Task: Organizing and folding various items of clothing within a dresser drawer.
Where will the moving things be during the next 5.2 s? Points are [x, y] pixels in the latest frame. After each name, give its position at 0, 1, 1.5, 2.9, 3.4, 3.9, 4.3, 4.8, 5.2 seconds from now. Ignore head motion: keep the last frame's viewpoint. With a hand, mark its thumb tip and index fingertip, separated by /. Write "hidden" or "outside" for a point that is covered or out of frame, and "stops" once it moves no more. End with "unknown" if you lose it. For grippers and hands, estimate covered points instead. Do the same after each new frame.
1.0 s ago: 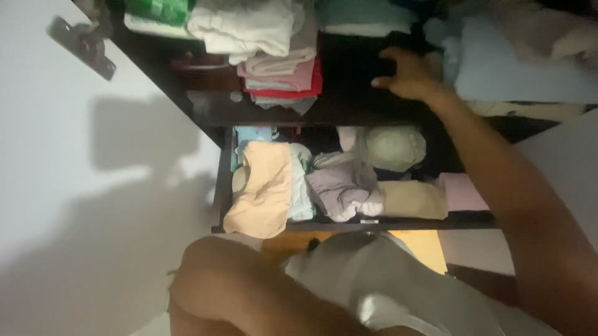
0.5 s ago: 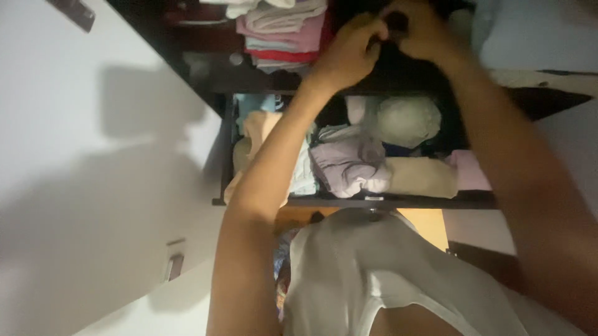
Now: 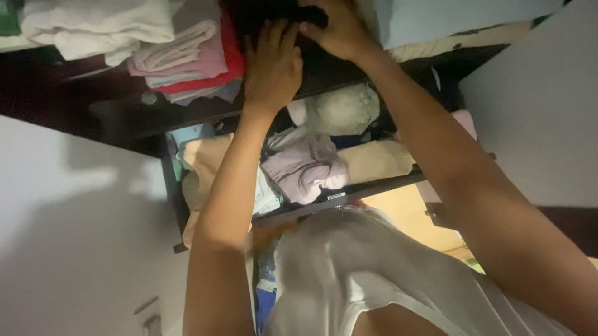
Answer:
black folded garment: [290, 23] [273, 29] [282, 51] stops
pale pink folded garment: [297, 112] [300, 111] [304, 115] [193, 149] [192, 198] [186, 224] [177, 223] stops
dark blue folded garment: [348, 141] [348, 141] [348, 141] [281, 128] [249, 137] [181, 186] [192, 184] stops
mauve folded garment: [304, 168] [304, 168] [304, 168] [304, 168] [304, 168] [304, 168] [304, 168] [303, 165] [291, 139]
left hand: [297, 54]/[293, 23] [298, 105]/[294, 102] [305, 110]/[305, 108] [190, 160]/[197, 136] [202, 214]/[197, 200] [210, 239]/[213, 231] [231, 244]/[232, 236] [286, 201]/[286, 187] [266, 198]/[265, 183]
right hand: [301, 27]/[301, 2] [299, 26]/[298, 2] [323, 115]/[319, 106] [294, 142]/[286, 129] [264, 131]/[264, 128] [231, 186]/[203, 174] [310, 192]/[272, 173] [322, 174]/[283, 154] [299, 152]/[280, 128]

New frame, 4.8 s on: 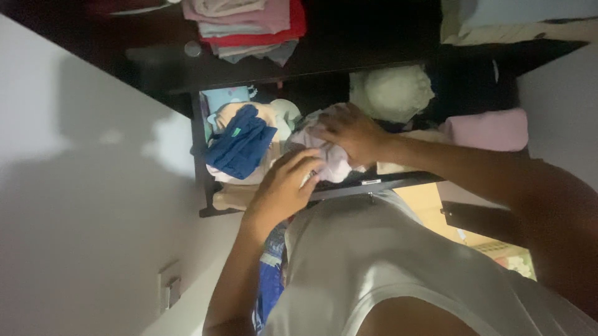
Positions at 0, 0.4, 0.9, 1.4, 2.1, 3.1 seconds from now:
mauve folded garment: [329, 145] [318, 117] [323, 109] [311, 111] [316, 99] hidden
brown garment: hidden [319, 149] [297, 139] [291, 141] [287, 139] hidden
mint green garment: hidden [328, 165] [328, 165] [328, 165] [322, 153] [296, 106]
left hand: [316, 177]/[318, 163] [295, 171]/[296, 156] [290, 156]/[294, 131] [284, 159]/[279, 119] [284, 152]/[281, 121] [251, 159]/[238, 93]
right hand: [348, 157]/[313, 130] [327, 131]/[310, 103] [334, 124]/[330, 94] [328, 135]/[323, 105] [328, 149]/[322, 142] [340, 62]/[321, 52]

